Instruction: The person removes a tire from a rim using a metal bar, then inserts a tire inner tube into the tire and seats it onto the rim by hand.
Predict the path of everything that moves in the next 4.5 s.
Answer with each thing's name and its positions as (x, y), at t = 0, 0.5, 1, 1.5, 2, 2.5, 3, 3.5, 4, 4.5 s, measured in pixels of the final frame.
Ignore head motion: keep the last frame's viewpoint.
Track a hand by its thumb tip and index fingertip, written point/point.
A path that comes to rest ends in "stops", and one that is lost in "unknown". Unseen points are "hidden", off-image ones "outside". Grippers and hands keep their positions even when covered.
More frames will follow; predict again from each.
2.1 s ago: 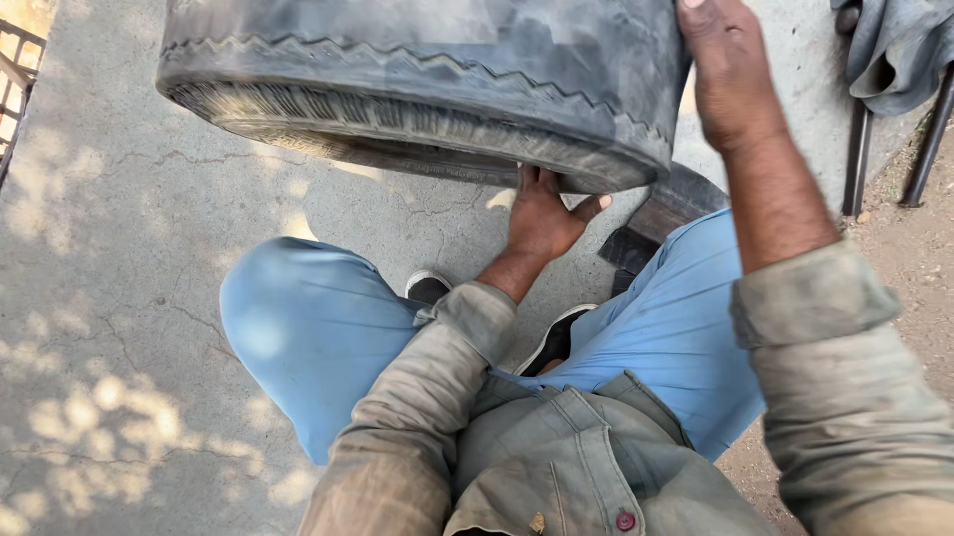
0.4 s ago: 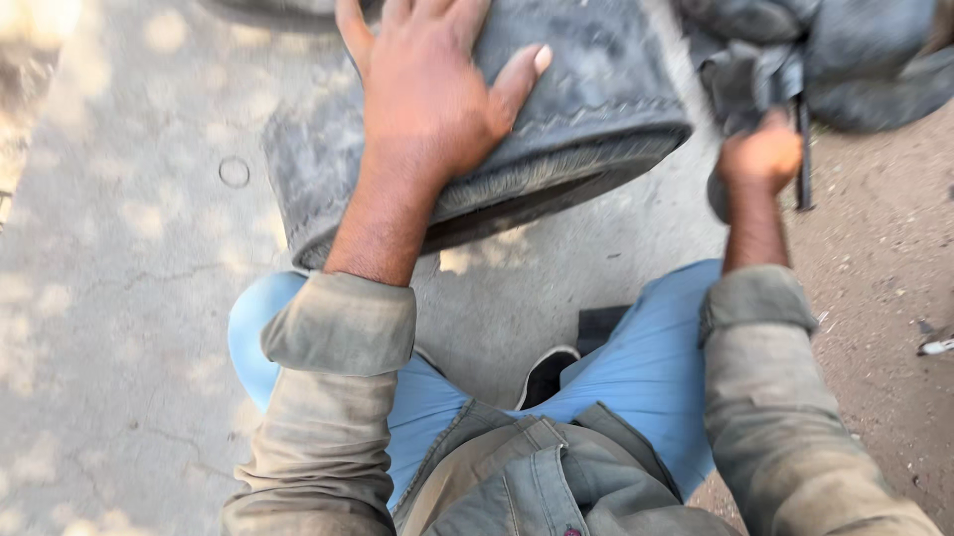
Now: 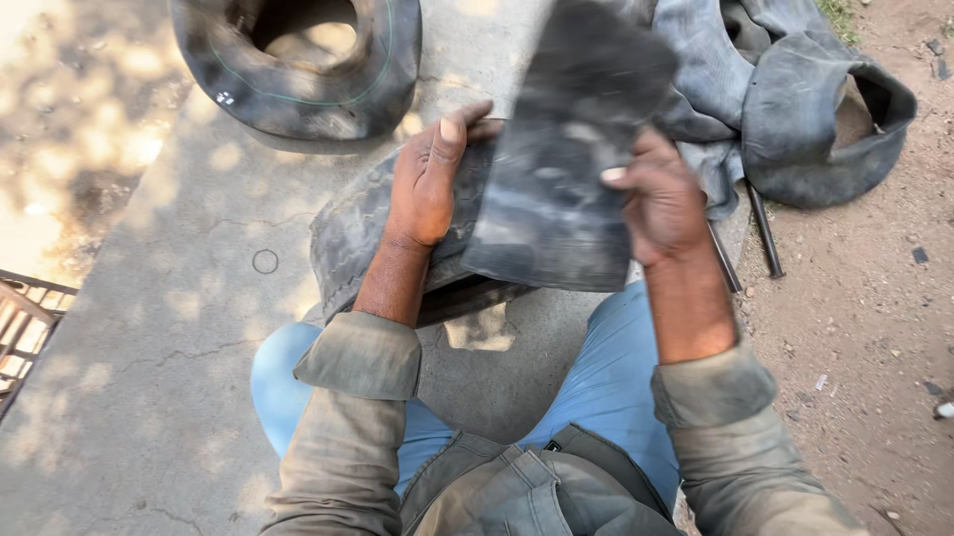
worn tire on a steel rim: (440, 231) (474, 249) (464, 241) (482, 247) (470, 218) (459, 197) (443, 191) (489, 227) hidden hidden
flat black rubber piece: (566, 149) (552, 184) (535, 221) (544, 165) (597, 234) (484, 329) (489, 342) (494, 354) (499, 366) (499, 387)
left hand: (470, 127)/(480, 103) (502, 171)/(500, 119) (487, 162)/(497, 145) (529, 175)/(501, 126) (459, 171)/(408, 120) (459, 196)/(405, 145) (432, 238)/(412, 221) (459, 339)/(440, 326) unknown
right hand: (624, 173)/(622, 125) (570, 125)/(637, 3) (549, 258)/(563, 175) (555, 167)/(567, 139) (646, 248)/(645, 226) (518, 327)/(504, 319) (510, 283)/(508, 261) (513, 296)/(499, 285) (527, 350)/(507, 348) (523, 364)/(499, 365)

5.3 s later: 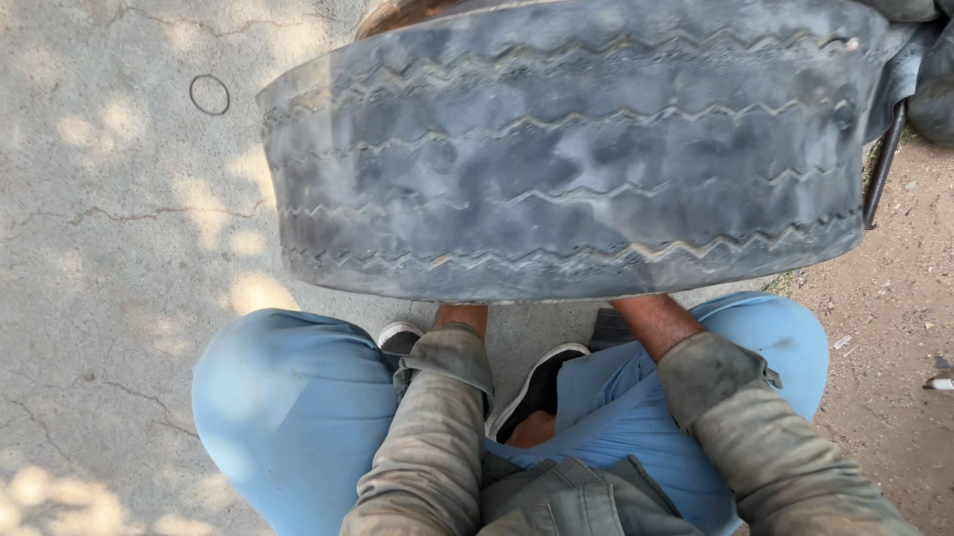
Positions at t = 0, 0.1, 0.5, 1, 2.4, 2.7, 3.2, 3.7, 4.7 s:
worn tire on a steel rim: (569, 152) (580, 154) (575, 157) (549, 132) (495, 125) (484, 129) (488, 121) stops
flat black rubber piece: hidden hidden hidden (555, 275) (523, 259) (519, 262) (484, 262) (457, 221) hidden
right hand: (560, 235)/(549, 219) (567, 233)/(556, 216) (588, 233)/(581, 212) (566, 232)/(561, 209) (556, 249)/(551, 236) (549, 245)/(542, 231) (521, 258)/(518, 242) (483, 205)/(489, 195) (453, 193)/(458, 171)

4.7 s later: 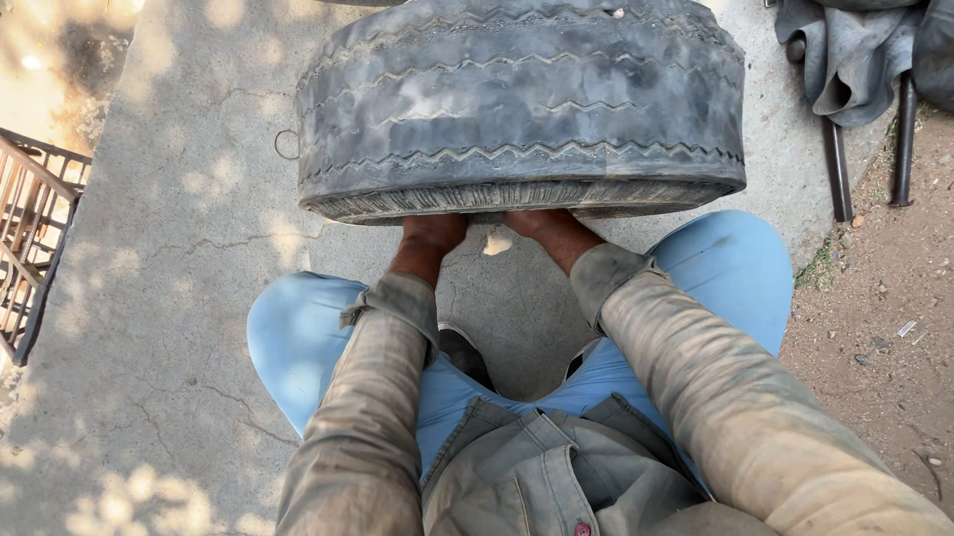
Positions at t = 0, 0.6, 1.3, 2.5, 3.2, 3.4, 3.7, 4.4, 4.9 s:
worn tire on a steel rim: (522, 112) (517, 98) (533, 103) (492, 121) (484, 131) (484, 133) (490, 137) (480, 124) (487, 132)
left hand: (467, 217)/(460, 193) (470, 194)/(459, 169) (486, 191)/(465, 169) (477, 197)/(460, 179) unknown
right hand: (494, 196)/(496, 178) (496, 178)/(500, 152) (503, 180)/(504, 165) (531, 205)/(527, 192) (492, 210)/(497, 189) (506, 212)/(511, 190) (511, 208)/(516, 185) (493, 207)/(497, 183) (528, 195)/(533, 173)

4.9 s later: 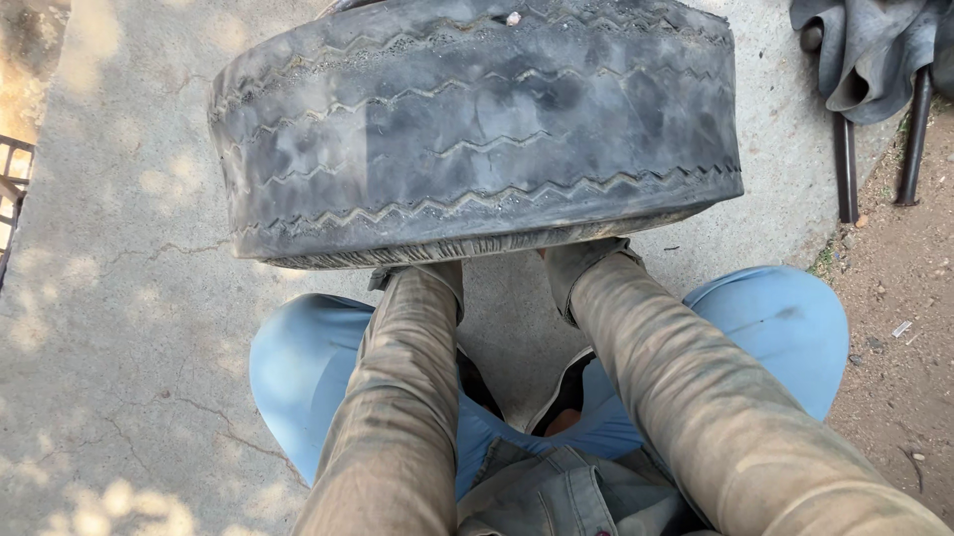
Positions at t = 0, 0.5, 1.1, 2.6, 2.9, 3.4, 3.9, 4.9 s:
worn tire on a steel rim: (477, 131) (485, 145) (476, 126) hidden (446, 116) (299, 139) (220, 148) (368, 149)
right hand: (521, 201)/(527, 176) (528, 192)/(533, 170) (516, 181)/(518, 163) (575, 246)/(576, 244) (678, 149)/(654, 136) (602, 140)/(580, 97) (464, 60)/(432, 65) (445, 102)/(432, 8)

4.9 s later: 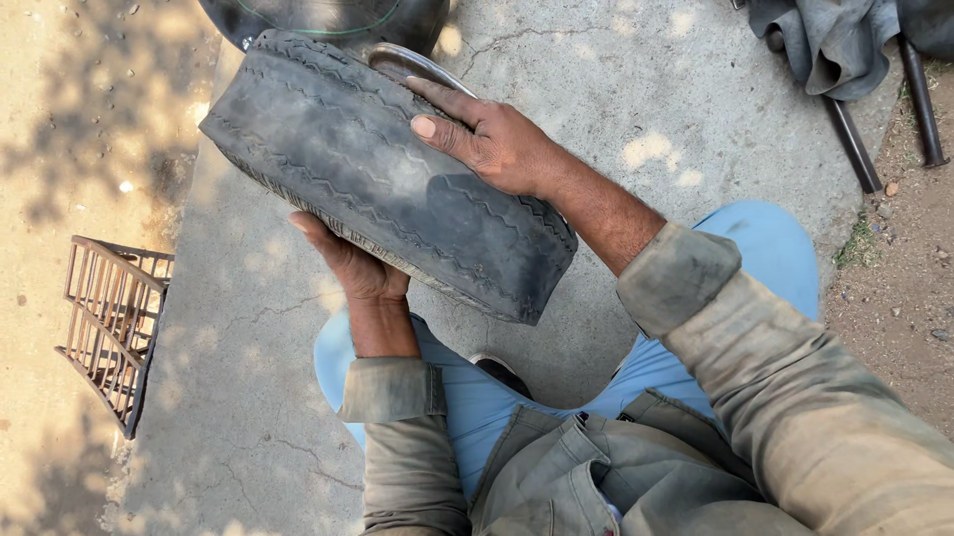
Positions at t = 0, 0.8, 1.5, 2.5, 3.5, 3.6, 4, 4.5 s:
worn tire on a steel rim: (388, 179) (372, 187) (401, 170) (400, 162) (685, 114) (696, 122) (701, 141) (676, 194)
left hand: (296, 223)/(339, 162) (278, 236)/(308, 180) (342, 239)/(365, 185) (367, 225)/(385, 168) (818, 241)/(775, 172) (794, 268)/(764, 198) (692, 232)/(667, 215) (690, 277)/(639, 246)
right hand: (424, 133)/(416, 84) (381, 109)/(378, 88) (435, 89)/(438, 87) (502, 93)/(493, 84) outside (938, 7)/(935, 20) outside/(946, 46) (896, 276)/(846, 242)

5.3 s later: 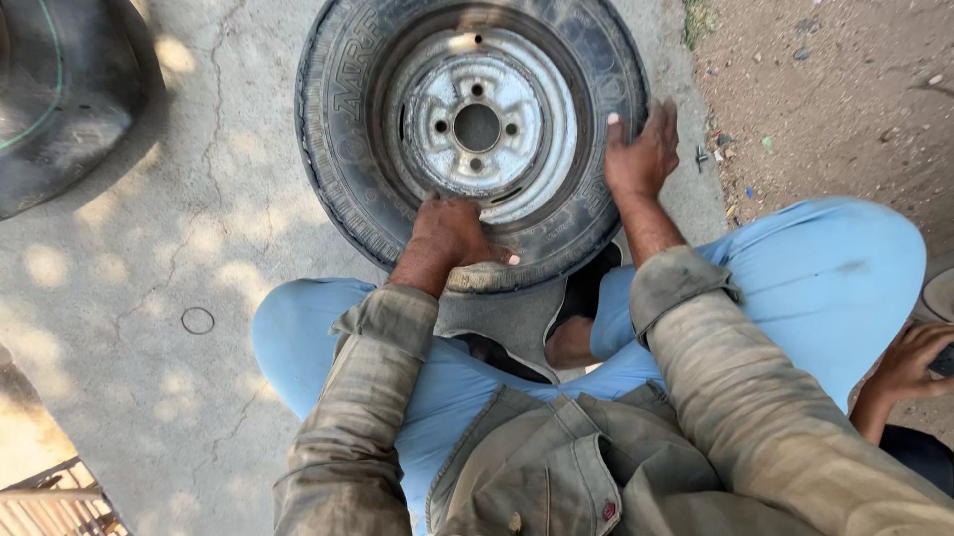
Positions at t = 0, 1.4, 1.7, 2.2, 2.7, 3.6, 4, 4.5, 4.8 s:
worn tire on a steel rim: (474, 127) (499, 81) stops
black inner tube with green stripe: (60, 97) (60, 97) (60, 97) (60, 97) (60, 97) (89, 125) outside (513, 145) (552, 101)
left hand: (512, 258)/(475, 211) (382, 189)/(310, 177) (412, 167)/(336, 139) (307, 280)/(250, 268) (58, 58)/(73, 58) outside outside outside outside
right hand: (614, 122)/(656, 105) (572, 108)/(631, 53) (554, 127)/(617, 64) (634, 272)/(635, 260) (389, 299)/(414, 297) outside (314, 189)/(342, 248) (490, 45)/(494, 70) outside

